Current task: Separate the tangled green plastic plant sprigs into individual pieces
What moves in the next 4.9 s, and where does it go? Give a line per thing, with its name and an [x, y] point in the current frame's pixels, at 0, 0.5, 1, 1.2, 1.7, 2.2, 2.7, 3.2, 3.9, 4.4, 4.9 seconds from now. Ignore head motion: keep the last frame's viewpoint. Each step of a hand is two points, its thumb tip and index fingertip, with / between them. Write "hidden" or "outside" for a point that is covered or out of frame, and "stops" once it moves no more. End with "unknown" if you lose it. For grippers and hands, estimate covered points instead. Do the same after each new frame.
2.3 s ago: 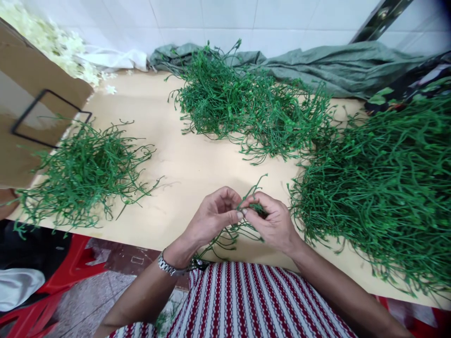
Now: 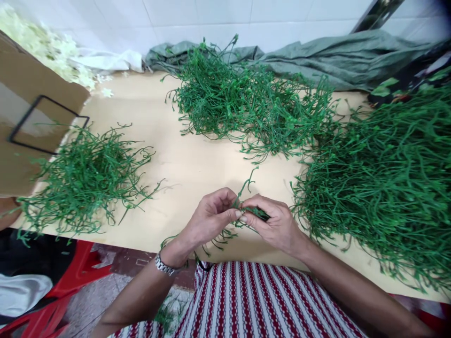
branching green plastic sprig: [234, 212] [237, 213] [240, 214] [239, 215] [243, 236] [234, 213] [232, 211] [234, 211] [215, 233] [225, 202] [230, 206]
small bunch of green sprig pieces: [258, 213] [259, 218] [255, 214] [254, 220] [260, 234] [259, 204] [256, 206] [258, 207] [265, 252] [251, 199] [255, 202]
left hand: [244, 213]/[237, 210] [248, 215]/[241, 208] [246, 218]/[235, 227] [251, 226]/[244, 231] [251, 252]/[234, 252] [250, 217]/[240, 223] [245, 198]/[238, 209] [246, 206]/[237, 209] [237, 248]/[238, 260] [242, 192]/[229, 195] [240, 188]/[234, 192]
right hand: [241, 215]/[241, 212] [249, 214]/[238, 209] [249, 214]/[243, 215] [253, 220]/[246, 222] [250, 244]/[258, 252] [248, 208]/[251, 214] [242, 211]/[245, 205] [243, 208]/[244, 207] [260, 256]/[266, 265] [237, 211]/[240, 206] [239, 204]/[243, 211]

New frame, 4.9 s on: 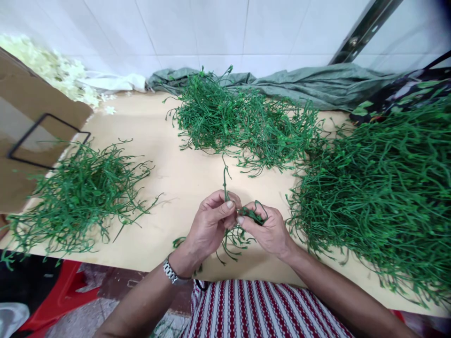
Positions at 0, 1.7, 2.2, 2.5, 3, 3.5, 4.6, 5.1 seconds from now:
branching green plastic sprig: [229, 222] [220, 214] [220, 221] [214, 227] [216, 231] [213, 229] [223, 229] [232, 227]
left hand: [238, 204]/[232, 207] [229, 181]/[223, 188] [224, 197]/[226, 203] [210, 199]/[208, 202] [182, 224]/[187, 209] [170, 217]/[177, 215] [224, 225]/[224, 224] [234, 229]/[237, 230]
right hand: [237, 219]/[241, 226] [309, 234]/[300, 215] [232, 214]/[223, 213] [237, 217]/[235, 223] [245, 216]/[243, 221] [243, 218]/[242, 226] [236, 223]/[237, 203] [238, 224]/[236, 227]

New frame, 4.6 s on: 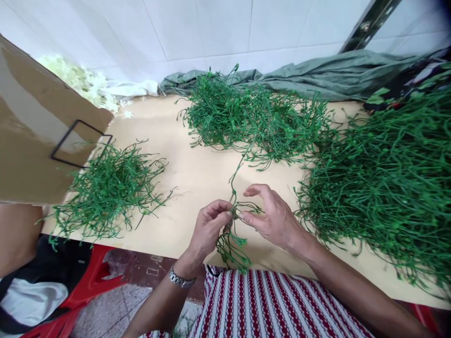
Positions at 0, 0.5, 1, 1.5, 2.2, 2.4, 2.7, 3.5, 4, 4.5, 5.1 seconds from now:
branching green plastic sprig: [233, 216] [241, 215] [243, 242] [225, 232] [232, 203] [235, 204] [238, 207] [244, 214] [243, 214] [251, 238] [238, 218]
small bunch of green sprig pieces: hidden hidden hidden [310, 228] [254, 206] [259, 205] [257, 195] [260, 210] [261, 214] [262, 243] [264, 218]
left hand: [234, 212]/[234, 212] [243, 216]/[246, 217] [241, 252]/[234, 270] [223, 234]/[230, 242] [236, 205]/[233, 204] [233, 211]/[234, 208] [239, 212]/[237, 211] [246, 211]/[245, 211] [249, 219]/[246, 216] [243, 248]/[237, 253] [243, 221]/[241, 222]
right hand: [245, 211]/[245, 192] [247, 212]/[245, 216] [259, 249]/[271, 260] [292, 227]/[290, 239] [247, 207]/[241, 209] [245, 208]/[241, 209] [248, 202]/[246, 202] [247, 221]/[249, 222] [246, 220]/[245, 224] [253, 252]/[274, 255] [255, 221]/[258, 230]

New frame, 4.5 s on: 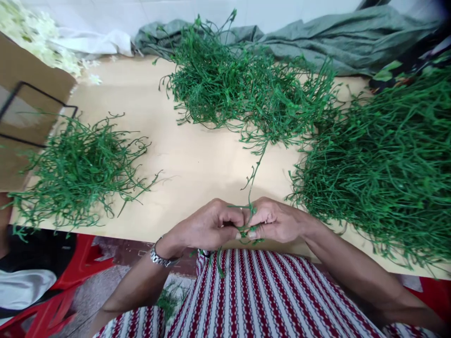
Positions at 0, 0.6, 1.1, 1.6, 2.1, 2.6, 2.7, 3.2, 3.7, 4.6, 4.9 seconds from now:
branching green plastic sprig: [244, 225] [230, 205] [233, 194] [237, 197] [258, 206] [269, 251] [264, 238] [242, 193] [242, 196] [243, 205] [248, 220]
small bunch of green sprig pieces: [255, 230] [258, 205] [249, 197] [253, 196] [266, 212] [290, 244] [291, 245] [273, 193] [262, 201] [264, 213] [267, 224]
left hand: [235, 236]/[229, 242] [236, 208]/[234, 209] [239, 196]/[238, 196] [240, 196]/[237, 199] [258, 212]/[253, 223] [284, 266]/[271, 268] [277, 257]/[262, 257] [248, 201]/[249, 200] [247, 203]/[246, 209] [250, 215]/[249, 214] [254, 231]/[239, 236]
right hand: [245, 239]/[267, 241] [249, 208]/[251, 217] [231, 204]/[237, 202] [238, 205]/[241, 203] [263, 213]/[260, 215] [281, 264]/[284, 267] [287, 274]/[285, 278] [260, 184]/[255, 195] [246, 208]/[249, 209] [250, 217]/[249, 216] [254, 227]/[256, 233]

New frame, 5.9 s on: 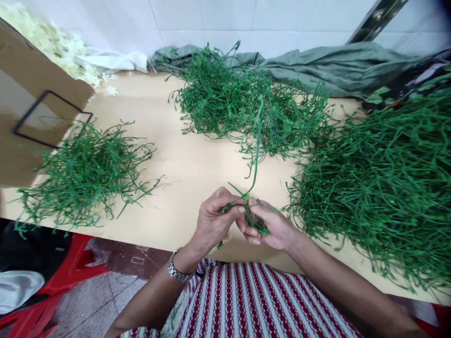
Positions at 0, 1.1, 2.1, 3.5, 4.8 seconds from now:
branching green plastic sprig: [240, 199] [232, 213] [207, 183] [217, 204] [221, 211]
small bunch of green sprig pieces: [257, 223] [254, 211] [257, 194] [270, 203] [255, 213]
left hand: [246, 209]/[248, 205] [236, 222]/[226, 223] [216, 183]/[218, 188] [227, 205]/[238, 205] [235, 211]/[237, 217]
right hand: [245, 205]/[237, 211] [242, 216]/[241, 231] [241, 196]/[239, 184] [253, 204]/[243, 196] [245, 214]/[241, 217]

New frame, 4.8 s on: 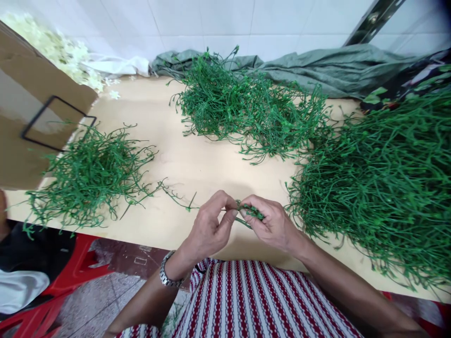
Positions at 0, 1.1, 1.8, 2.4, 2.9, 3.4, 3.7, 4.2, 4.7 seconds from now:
branching green plastic sprig: [222, 210] [216, 217] [223, 231] [207, 210] [218, 201] [220, 211] [218, 212] [220, 219] [222, 219]
small bunch of green sprig pieces: [254, 212] [252, 204] [259, 231] [333, 228] [250, 208] [257, 213] [256, 211] [253, 226] [251, 228]
left hand: [235, 211]/[237, 216] [233, 217]/[236, 224] [238, 235]/[244, 247] [226, 213]/[227, 217] [235, 200]/[239, 202] [235, 211]/[234, 212] [236, 213]/[237, 216] [234, 217]/[238, 221] [234, 223]/[237, 235]
right hand: [245, 214]/[242, 216] [242, 208]/[239, 213] [241, 238]/[248, 245] [296, 238]/[287, 248] [234, 213]/[236, 210] [239, 216]/[240, 218] [241, 218]/[236, 206] [256, 223]/[245, 226] [256, 230]/[254, 234]

